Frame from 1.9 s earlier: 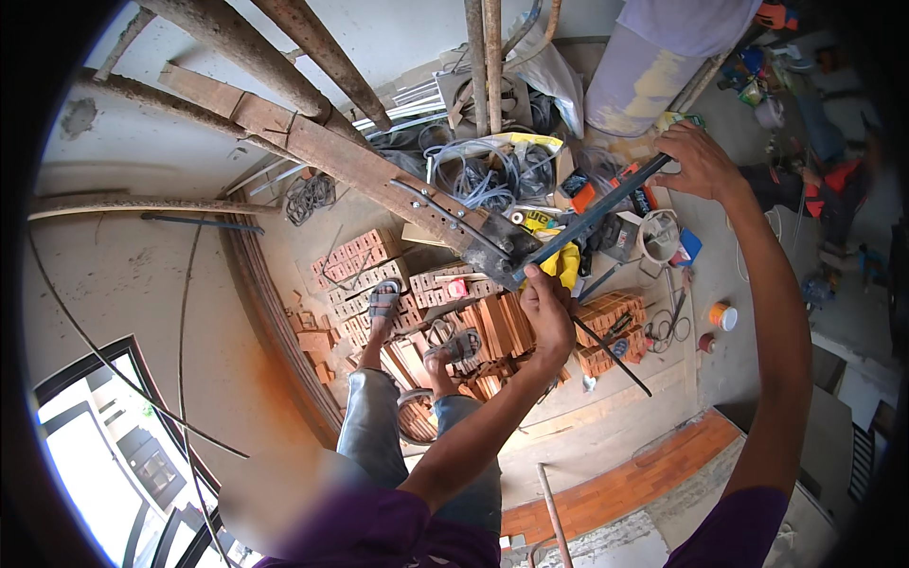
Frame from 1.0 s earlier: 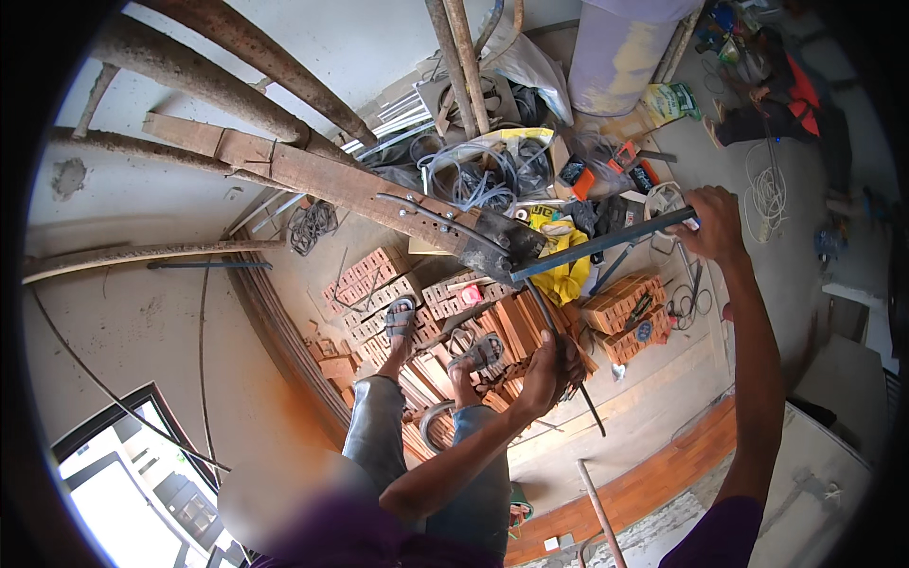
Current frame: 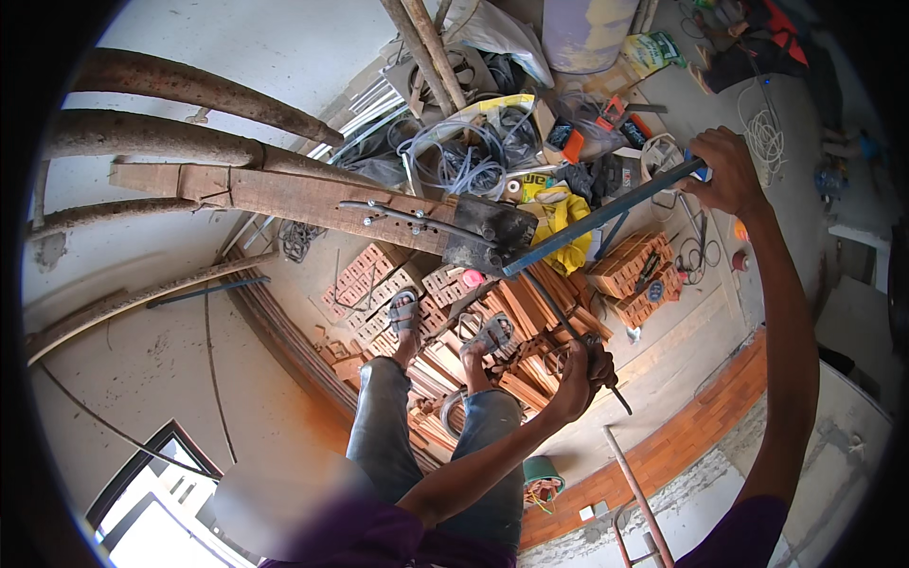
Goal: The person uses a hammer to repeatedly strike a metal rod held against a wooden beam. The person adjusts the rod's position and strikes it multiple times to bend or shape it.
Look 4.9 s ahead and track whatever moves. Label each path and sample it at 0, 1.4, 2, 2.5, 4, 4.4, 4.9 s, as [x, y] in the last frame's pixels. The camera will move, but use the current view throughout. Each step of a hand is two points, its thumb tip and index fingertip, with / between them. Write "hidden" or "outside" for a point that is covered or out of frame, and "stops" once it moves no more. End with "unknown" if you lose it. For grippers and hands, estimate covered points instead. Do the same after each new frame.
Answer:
blue metal bending lever: [606, 214] [571, 313] [579, 308] [581, 333] [494, 441] [450, 450] [520, 343]
dark steel rebar rod: [518, 266] [493, 285] [503, 277] [494, 291] [502, 281] [513, 269] [495, 233]
left hand: [572, 338]/[593, 371] [459, 370]/[438, 400] [462, 364]/[450, 402] [449, 400]/[458, 400] [397, 229]/[407, 201] [375, 244]/[372, 228] [380, 292]/[390, 305]
right hand: [681, 185]/[697, 157] [629, 344]/[650, 349] [631, 348]/[654, 354] [658, 370]/[663, 392] [447, 426]/[456, 442] [499, 419]/[516, 437] [629, 314]/[644, 316]

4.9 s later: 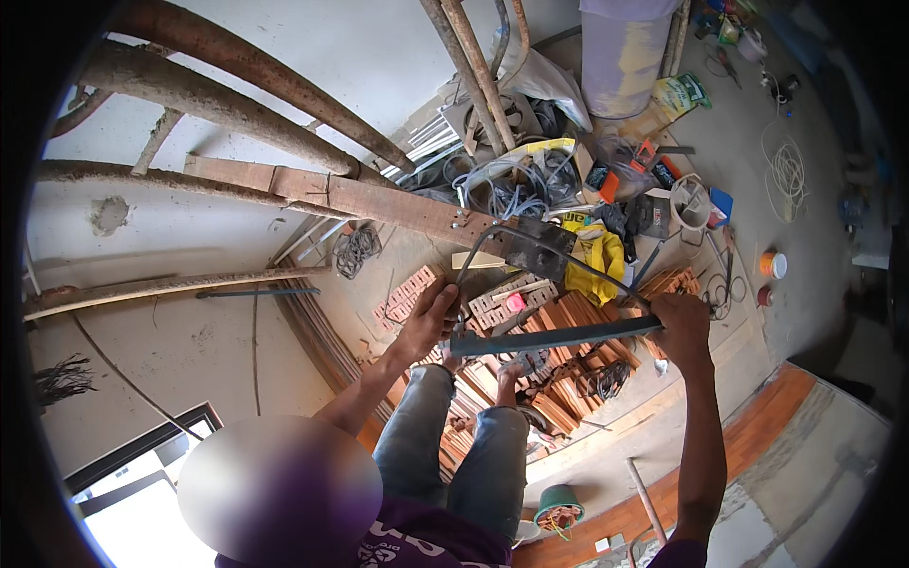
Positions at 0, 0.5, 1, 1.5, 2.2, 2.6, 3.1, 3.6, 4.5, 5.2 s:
blue metal bending lever: [558, 338] [555, 330] [707, 225] [652, 241] [599, 204] [627, 213] [627, 213] [627, 218] [635, 247] [633, 275]
dark steel rebar rod: [544, 246] [535, 246] [563, 258] [563, 262] [561, 260] [558, 260] [562, 262] [556, 263] [552, 265] [547, 265]
left hand: [452, 285]/[458, 298] [456, 288]/[471, 289] [462, 287]/[478, 290] [461, 283]/[477, 283] [463, 283]/[475, 278] [460, 280]/[469, 283] [460, 281]/[464, 286] [459, 282]/[464, 290] [459, 285]/[459, 297] [453, 284]/[456, 305]
right hand: [646, 316]/[658, 316] [641, 315]/[644, 308] [704, 295]/[704, 301] [693, 232]/[700, 219] [632, 163]/[629, 133] [660, 193]/[656, 166] [659, 198]/[661, 166] [683, 176]/[685, 148] [697, 234]/[710, 210] [698, 281]/[711, 273]

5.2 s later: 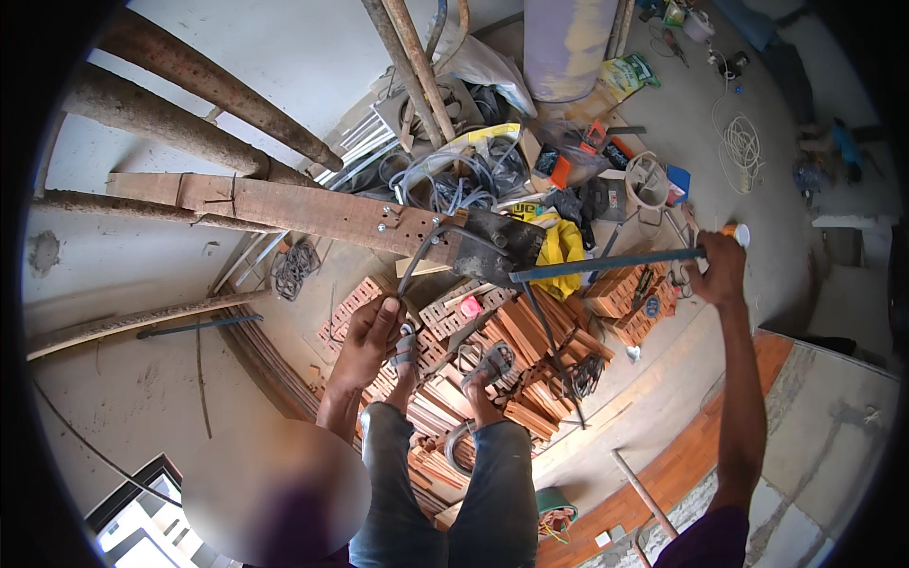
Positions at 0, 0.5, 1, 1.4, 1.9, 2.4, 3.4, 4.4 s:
blue metal bending lever: [611, 264] [613, 263] [606, 274] [599, 295] [564, 335] [567, 336] [596, 342] [571, 330]
left hand: [394, 299]/[401, 325] [393, 295]/[397, 324] [390, 297]/[399, 322] [393, 296]/[399, 322] [395, 296]/[401, 320] [400, 269]/[402, 297] [407, 266]/[425, 266] [399, 265]/[413, 264]
right hand: [687, 264]/[701, 253] [690, 259]/[708, 247] [684, 274]/[701, 266] [664, 326]/[681, 329] [602, 398]/[611, 413] [606, 389]/[622, 403] [575, 389]/[581, 396] [419, 409]/[422, 409]

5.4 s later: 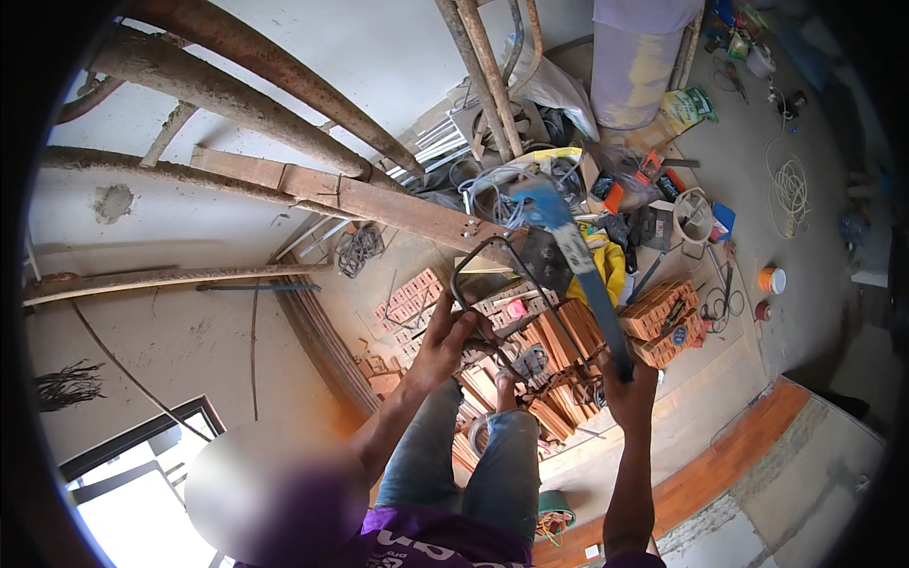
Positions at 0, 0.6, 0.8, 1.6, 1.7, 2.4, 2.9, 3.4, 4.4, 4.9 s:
blue metal bending lever: [585, 277] [652, 347] [639, 359] [648, 355] [646, 353] [671, 289] [652, 275] [638, 227] [623, 212] [624, 214]
dark steel rebar rod: [494, 239] [494, 234] [491, 233] [477, 231] [466, 229] stops
left hand: [469, 311]/[475, 299] [448, 269]/[458, 257] [440, 276]/[459, 266] [456, 297]/[466, 276] [449, 294]/[459, 274] [440, 270]/[472, 286] [454, 250]/[469, 270] [453, 248]/[472, 269] [449, 250]/[470, 255] [447, 256]/[465, 259]
right hand: [602, 358]/[610, 364] [597, 410]/[596, 430] [588, 421]/[587, 440] [598, 418]/[592, 438] [596, 417]/[591, 438] [681, 367]/[677, 383] [714, 290]/[727, 289] [692, 196]/[697, 176] [673, 171]/[672, 139] [678, 165]/[681, 136]

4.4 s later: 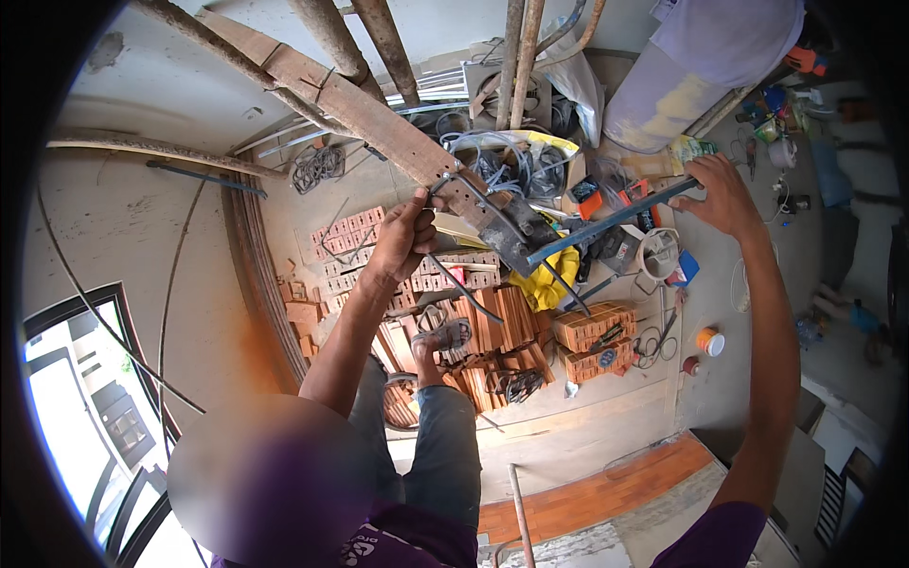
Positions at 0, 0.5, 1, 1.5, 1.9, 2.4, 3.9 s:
blue metal bending lever: [614, 220] [610, 223] [602, 273] [615, 266] [609, 269] [601, 296] [599, 290]
right hand: [681, 202]/[693, 173] [684, 200]/[698, 176] [673, 285]/[694, 284] [691, 269]/[710, 259] [682, 280]/[701, 271] [661, 329]/[680, 325] [672, 314]/[688, 298]

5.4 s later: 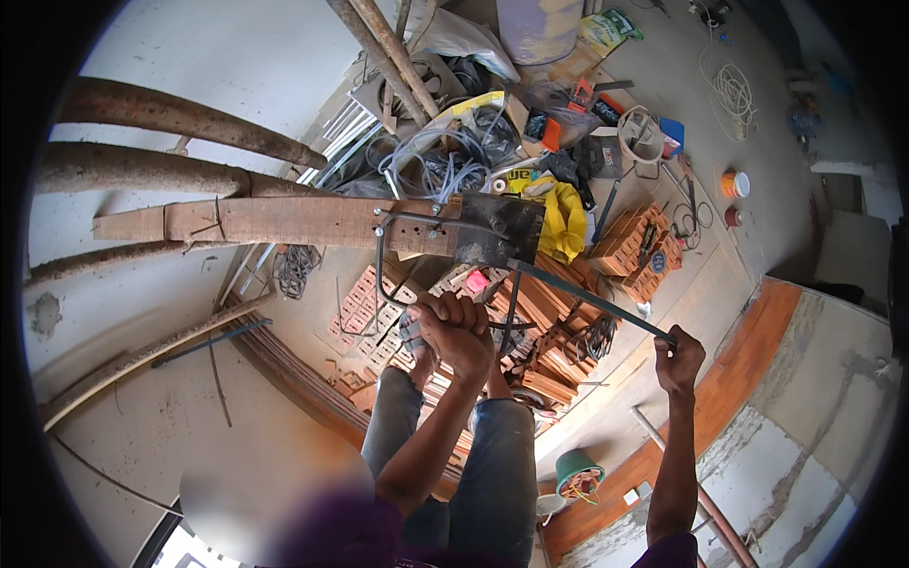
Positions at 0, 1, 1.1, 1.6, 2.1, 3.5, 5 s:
blue metal bending lever: [592, 300] [581, 302] [581, 307] [584, 307] [630, 306] [530, 336] [530, 336]
dark steel rebar rod: [389, 216] [388, 197] [392, 198] [378, 201] [387, 216] stops
red tape measure: [477, 281] [477, 281] [477, 281] [477, 281] [477, 281] [518, 394] [668, 303]
left hand: [408, 305]/[443, 316] [366, 240]/[376, 279] [366, 240]/[378, 279] [370, 237]/[383, 275] [366, 281]/[393, 283] [533, 407]/[521, 388] [382, 257]/[390, 266]
right hand: [656, 338]/[668, 347] [641, 341]/[662, 352] [640, 344]/[661, 356] [639, 344]/[661, 358] [631, 363]/[635, 377] [533, 384]/[531, 367] [658, 305]/[660, 299]

